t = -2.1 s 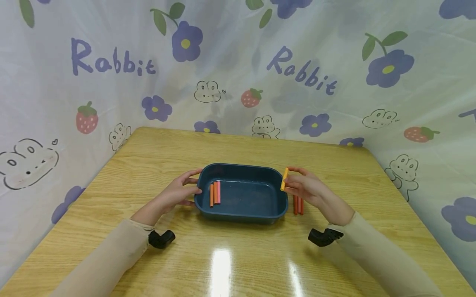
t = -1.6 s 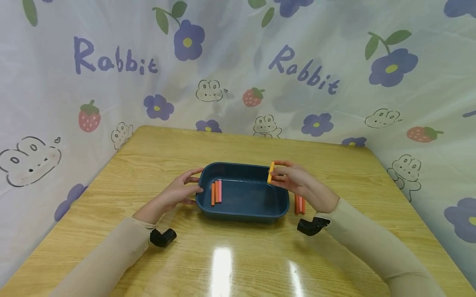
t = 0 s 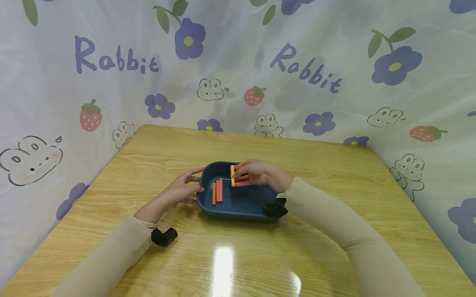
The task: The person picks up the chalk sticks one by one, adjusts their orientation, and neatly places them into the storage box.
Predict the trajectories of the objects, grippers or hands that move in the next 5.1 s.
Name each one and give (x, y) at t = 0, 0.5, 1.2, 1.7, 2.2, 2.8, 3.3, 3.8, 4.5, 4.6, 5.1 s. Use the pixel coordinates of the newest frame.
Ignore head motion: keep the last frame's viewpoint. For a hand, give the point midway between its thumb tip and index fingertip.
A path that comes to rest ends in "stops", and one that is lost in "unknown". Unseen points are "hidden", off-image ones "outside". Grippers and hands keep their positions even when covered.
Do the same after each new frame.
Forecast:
yellow chalk stick: (233, 176) (228, 184) (224, 191) stops
right hand: (225, 172) (219, 182) (218, 185) (220, 174) (231, 174) (257, 181) (275, 185) (291, 189) (300, 195) (301, 195) (297, 197)

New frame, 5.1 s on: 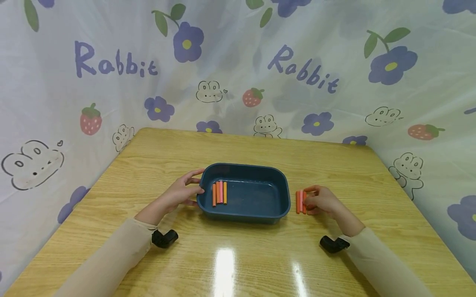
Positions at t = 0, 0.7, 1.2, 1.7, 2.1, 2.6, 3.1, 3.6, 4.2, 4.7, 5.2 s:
orange chalk stick: (304, 202) (306, 205) (302, 198) (295, 191) (287, 186) (274, 177) (260, 171) (245, 172) (236, 181) (231, 193) (228, 195)
right hand: (297, 197) (296, 198) (296, 192) (290, 185) (281, 179) (269, 170) (255, 164) (239, 166) (227, 177) (222, 192) (221, 187)

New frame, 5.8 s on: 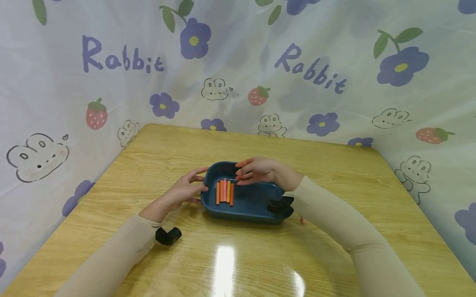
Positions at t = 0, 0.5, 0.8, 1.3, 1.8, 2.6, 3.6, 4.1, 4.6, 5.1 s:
pink chalk stick: (305, 211) (305, 211) (305, 211) (305, 211) (305, 211) (305, 211) (306, 209) (305, 198) (300, 192) (290, 184)
right hand: (229, 170) (242, 169) (255, 171) (275, 180) (290, 191) (300, 203) (298, 205) (299, 195) (295, 187) (285, 179)

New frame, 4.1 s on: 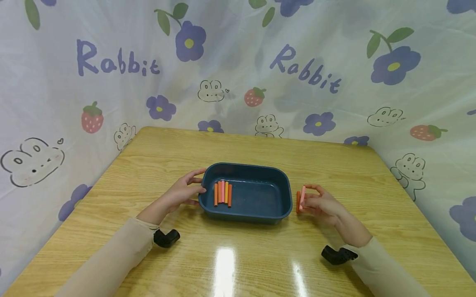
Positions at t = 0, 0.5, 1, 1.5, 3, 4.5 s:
pink chalk stick: (302, 197) (297, 191) (287, 183) (274, 175) (237, 178) (234, 190)
right hand: (296, 194) (292, 186) (282, 179) (270, 171) (228, 177) (229, 179)

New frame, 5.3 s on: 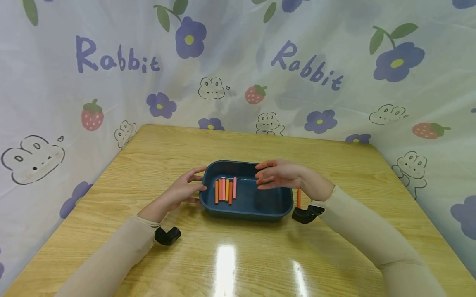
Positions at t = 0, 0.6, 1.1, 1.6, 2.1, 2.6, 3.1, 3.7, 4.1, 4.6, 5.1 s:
orange chalk stick: (299, 200) (299, 200) (299, 200) (299, 200) (299, 200) (299, 200) (300, 192) (294, 181) (284, 174) (268, 168) (253, 169)
right hand: (251, 171) (276, 176) (294, 188) (297, 193) (291, 195) (290, 196) (294, 187) (289, 175) (279, 169) (263, 164) (246, 165)

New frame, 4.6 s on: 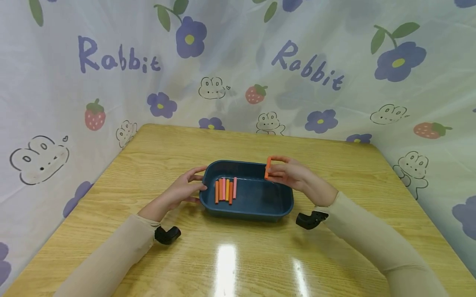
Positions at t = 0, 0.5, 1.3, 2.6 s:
orange chalk stick: (268, 167) (253, 169) (240, 178) (237, 188)
right hand: (263, 164) (246, 165) (231, 178) (229, 179)

